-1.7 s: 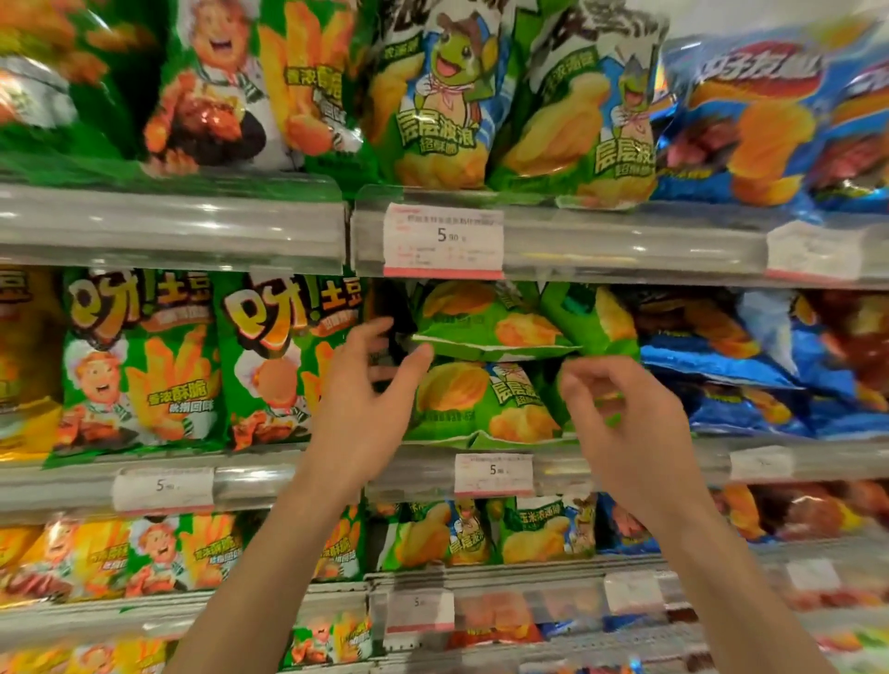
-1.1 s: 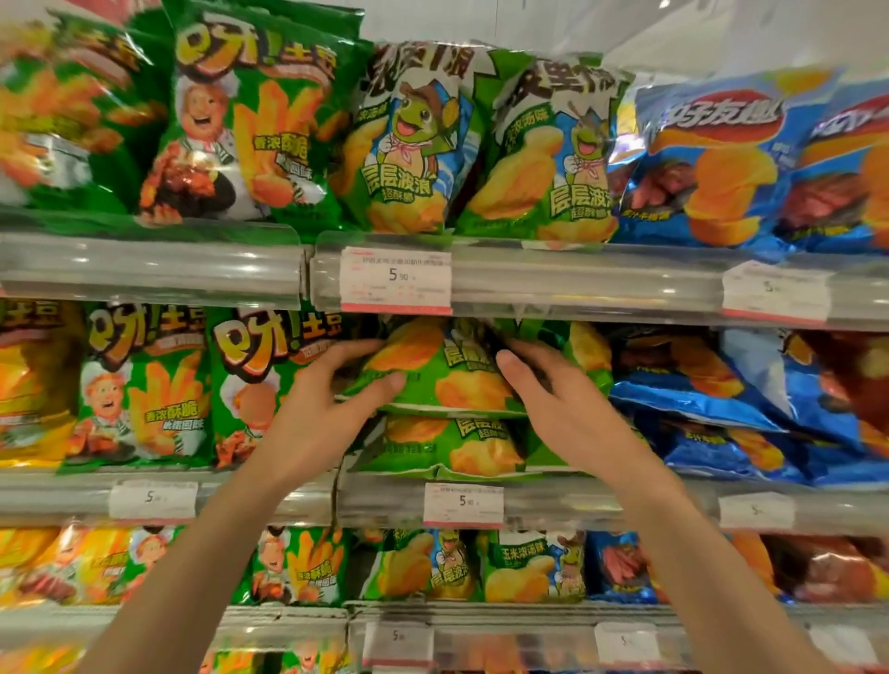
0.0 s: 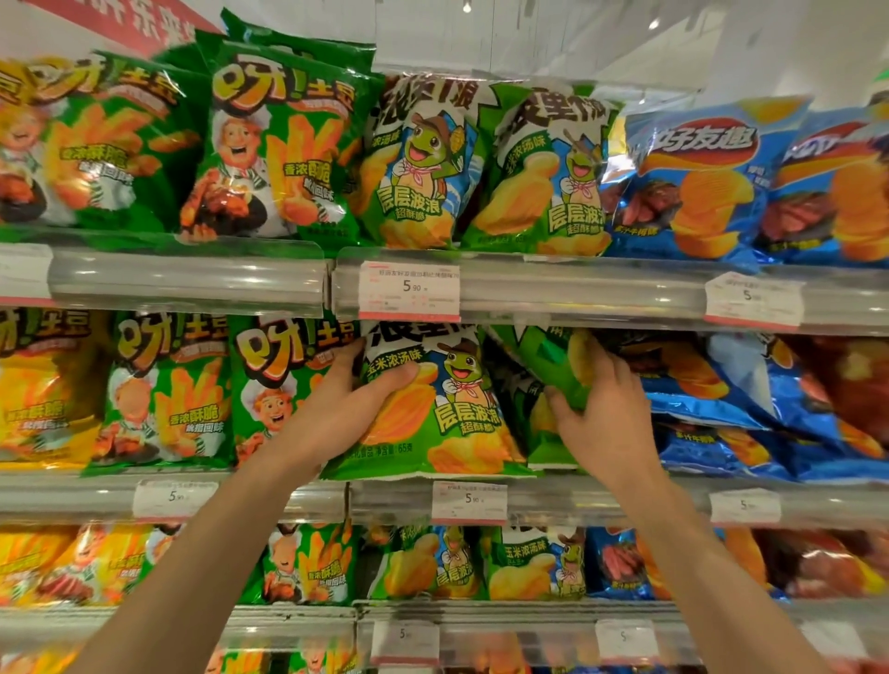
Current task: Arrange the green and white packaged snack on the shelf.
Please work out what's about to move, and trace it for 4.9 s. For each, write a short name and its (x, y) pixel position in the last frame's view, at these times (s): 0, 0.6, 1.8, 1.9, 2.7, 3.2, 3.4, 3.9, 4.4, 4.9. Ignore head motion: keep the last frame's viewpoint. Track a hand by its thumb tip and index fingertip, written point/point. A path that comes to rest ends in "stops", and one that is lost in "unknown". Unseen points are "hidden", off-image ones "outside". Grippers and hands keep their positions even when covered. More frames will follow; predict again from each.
green and white snack bag: (424, 403) (427, 403) (430, 403) (434, 406) (330, 433) (269, 430) (271, 427) (298, 426) (323, 425) (346, 425)
green and white snack bag: (447, 438) (447, 438) (447, 438) (447, 438) (447, 438) (445, 415) (429, 395) (445, 376) stops
green and white snack bag: (558, 361) (545, 365) (571, 359) (580, 359) (588, 360) stops
left hand: (412, 358)/(369, 330) (415, 357)/(371, 331) (419, 360)/(375, 325) (425, 360)/(380, 323) (299, 392)/(269, 339) (238, 387)/(199, 331) (241, 383)/(202, 329) unknown
right hand: (550, 390)/(591, 345) (527, 377)/(575, 326) (554, 369)/(602, 338) (545, 372)/(569, 354) (414, 378)/(428, 363) (421, 396)/(470, 373) (420, 385)/(468, 347) (432, 387)/(487, 369) (430, 381)/(491, 373) (380, 383)/(399, 375)

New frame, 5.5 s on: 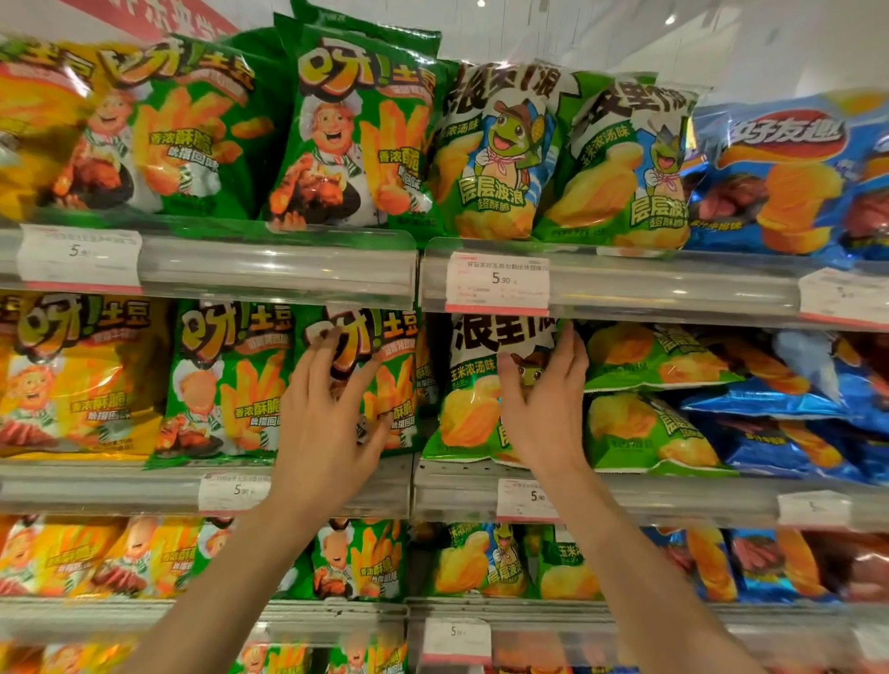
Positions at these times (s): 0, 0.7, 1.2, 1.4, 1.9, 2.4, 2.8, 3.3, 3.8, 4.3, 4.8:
green and white snack bag: (656, 359) (656, 359) (656, 359) (656, 359) (656, 359) (657, 357) (647, 376) (659, 393) (663, 425) (546, 423) (515, 422)
green and white snack bag: (650, 434) (650, 434) (650, 434) (650, 434) (650, 434) (650, 434) (650, 434) (650, 434) (639, 426) (629, 419) (636, 396)
left hand: (385, 418)/(373, 361) (385, 421)/(379, 361) (422, 471)/(418, 436) (470, 497)/(466, 468) (587, 449)/(585, 423) (641, 397)/(623, 337) (616, 406)/(623, 361) (635, 366)/(603, 349) (686, 360)/(644, 352) (555, 361)/(495, 335) (511, 358)/(472, 345)
right hand: (500, 357)/(564, 324) (469, 412)/(515, 352) (550, 501)/(549, 474) (621, 514)/(607, 510) (754, 461)/(739, 468) (729, 393)/(718, 379) (750, 381)/(729, 404) (718, 361)/(693, 373) (735, 411)/(697, 396) (605, 378)/(629, 375) (622, 371)/(638, 354)

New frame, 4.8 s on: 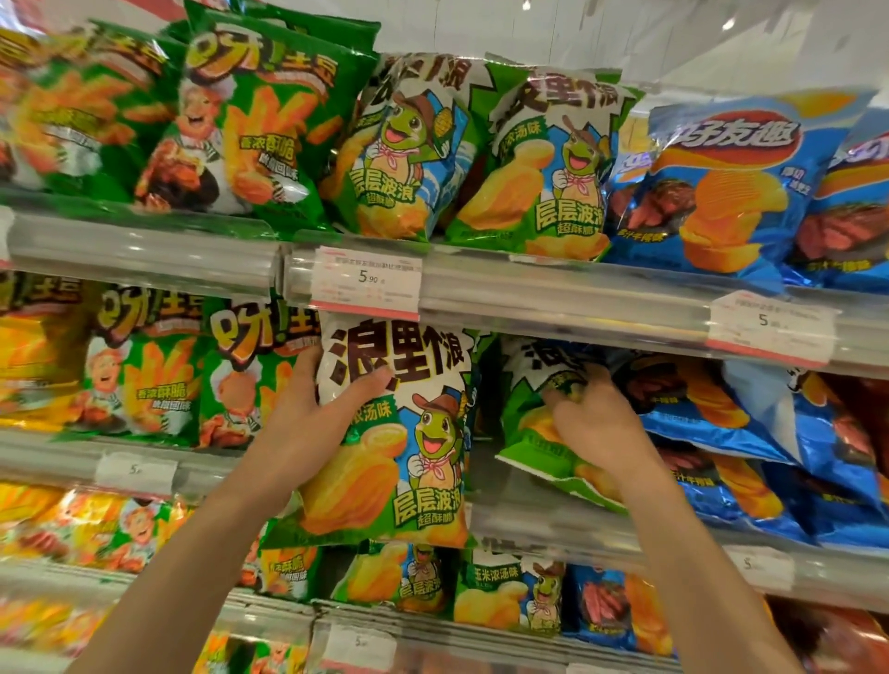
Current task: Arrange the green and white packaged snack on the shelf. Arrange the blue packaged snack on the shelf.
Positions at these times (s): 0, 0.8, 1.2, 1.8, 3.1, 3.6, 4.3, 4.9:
green and white snack bag: (389, 431) (392, 431) (408, 436) (513, 409) (528, 404) stops
green and white snack bag: (558, 417) (528, 387) (528, 391) hidden hidden hidden hidden hidden
left hand: (382, 362)/(352, 346) (387, 369)/(363, 355) (409, 384)/(372, 347) (425, 375)/(392, 333) (397, 439)/(392, 407) (489, 536)/(493, 511) (660, 472)/(648, 448) (687, 406)/(644, 365)
right hand: (546, 388)/(575, 373) (513, 375)/(573, 353) (532, 356)/(561, 340) (545, 368)/(564, 334) (552, 475)/(568, 440) (655, 589)/(642, 577) (837, 538)/(822, 530) (801, 442)/(824, 398)

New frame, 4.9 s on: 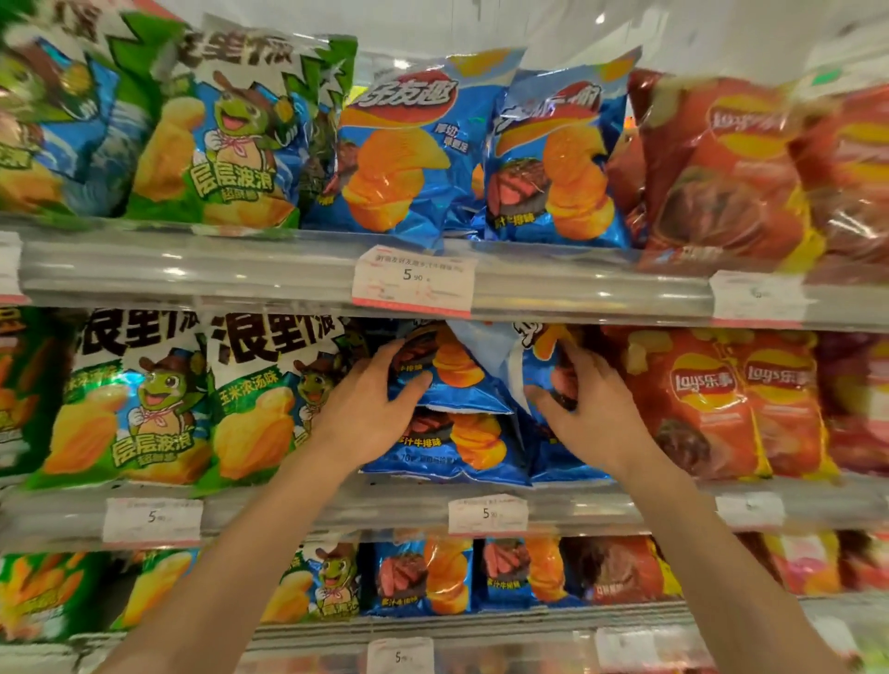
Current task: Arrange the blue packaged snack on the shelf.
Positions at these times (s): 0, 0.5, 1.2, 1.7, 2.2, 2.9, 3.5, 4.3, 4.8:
blue chip bag: (444, 368) (439, 371) (428, 390) (421, 403) (362, 420) (282, 430) (292, 428) (309, 423) (414, 400)
blue chip bag: (451, 445) (451, 445) (451, 445) (451, 445) (451, 445) (433, 417) (436, 388) (443, 380) hidden
blue chip bag: (539, 368) (538, 374) (578, 378) stops
left hand: (424, 371)/(401, 335) (418, 386)/(403, 354) (398, 410)/(388, 367) (381, 366)/(355, 338) (345, 401)/(306, 345) (257, 411)/(220, 339) (268, 406)/(230, 335) (284, 401)/(241, 333) (325, 386)/(303, 340)
right hand: (528, 392)/(559, 350) (526, 388)/(562, 342) (472, 358)/(487, 374) (450, 363)/(468, 356) (477, 358)/(494, 340) (430, 401)/(460, 382) (426, 395)/(459, 400) (445, 386)/(480, 372) (433, 374)/(463, 350)

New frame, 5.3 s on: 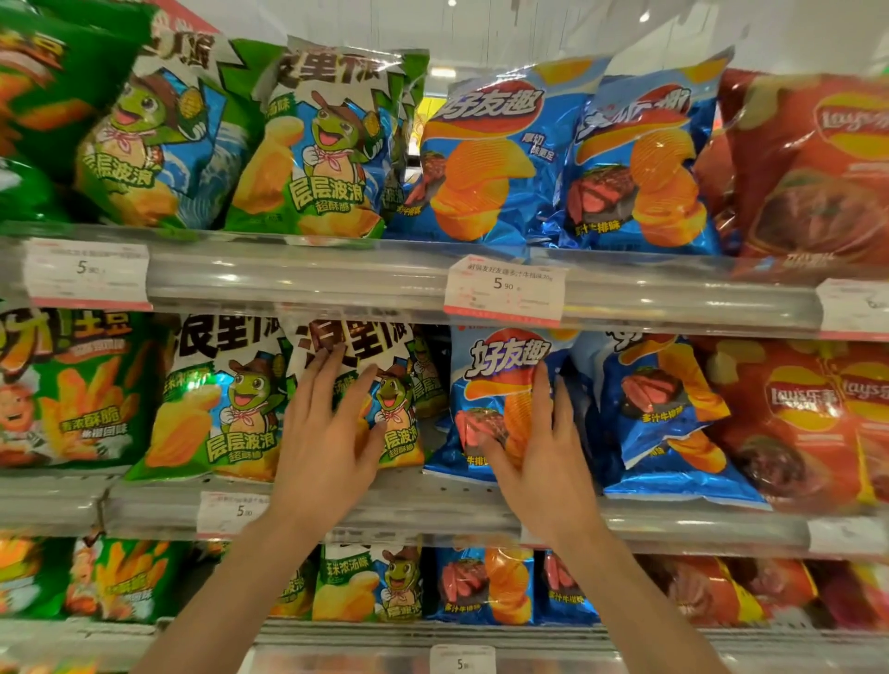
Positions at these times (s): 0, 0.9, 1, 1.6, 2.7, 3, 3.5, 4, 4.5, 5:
blue chip bag: (656, 392) (656, 392) (656, 392) (665, 390) (676, 426) (674, 430) (551, 436) (526, 435) stops
blue chip bag: (681, 470) (681, 470) (681, 470) (681, 470) hidden hidden (644, 435) (639, 411) (650, 407) (603, 392)
left hand: (379, 426)/(368, 370) (527, 470)/(514, 436) (564, 473)/(551, 441) (661, 440)/(627, 388) (663, 389)/(614, 368) (656, 401)/(624, 361) (548, 408)/(511, 376) (525, 400)/(487, 373) (518, 396)/(483, 373) (513, 398)/(483, 378)
right hand: (479, 432)/(544, 363) (700, 473)/(676, 453) (740, 471)/(717, 457) (739, 460)/(732, 447) (731, 441)/(695, 428) (734, 415)/(690, 414) (628, 382)/(640, 387) (630, 401)/(648, 379) (684, 382)/(684, 362) (576, 403)/(631, 369)

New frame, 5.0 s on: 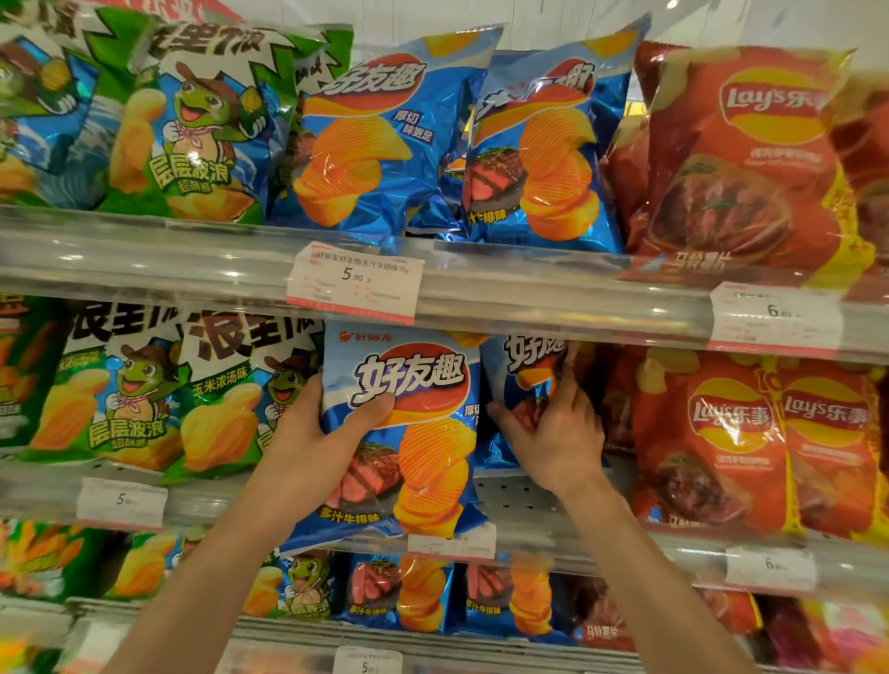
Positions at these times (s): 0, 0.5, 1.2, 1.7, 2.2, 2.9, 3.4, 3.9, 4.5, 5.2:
blue chip bag: (397, 434) (398, 433) (544, 427) (541, 423) (534, 423) (551, 423) (556, 421) (547, 423) (555, 424) (561, 429)
left hand: (383, 398)/(366, 375) (381, 402)/(365, 379) (444, 413)/(420, 372) (441, 443)/(412, 392) (436, 441)/(411, 390) (440, 447)/(433, 421) (564, 401)/(490, 349) (543, 353)/(504, 347) (540, 351)/(513, 350) (541, 371)/(508, 357)
right hand: (494, 406)/(564, 372) (491, 378)/(548, 350) (568, 375)/(569, 364) (522, 436)/(575, 369) (509, 434)/(579, 378) (657, 494)/(645, 471) (593, 419)/(600, 394) (568, 369)/(571, 372) (592, 364)/(597, 363) (585, 411)/(601, 382)

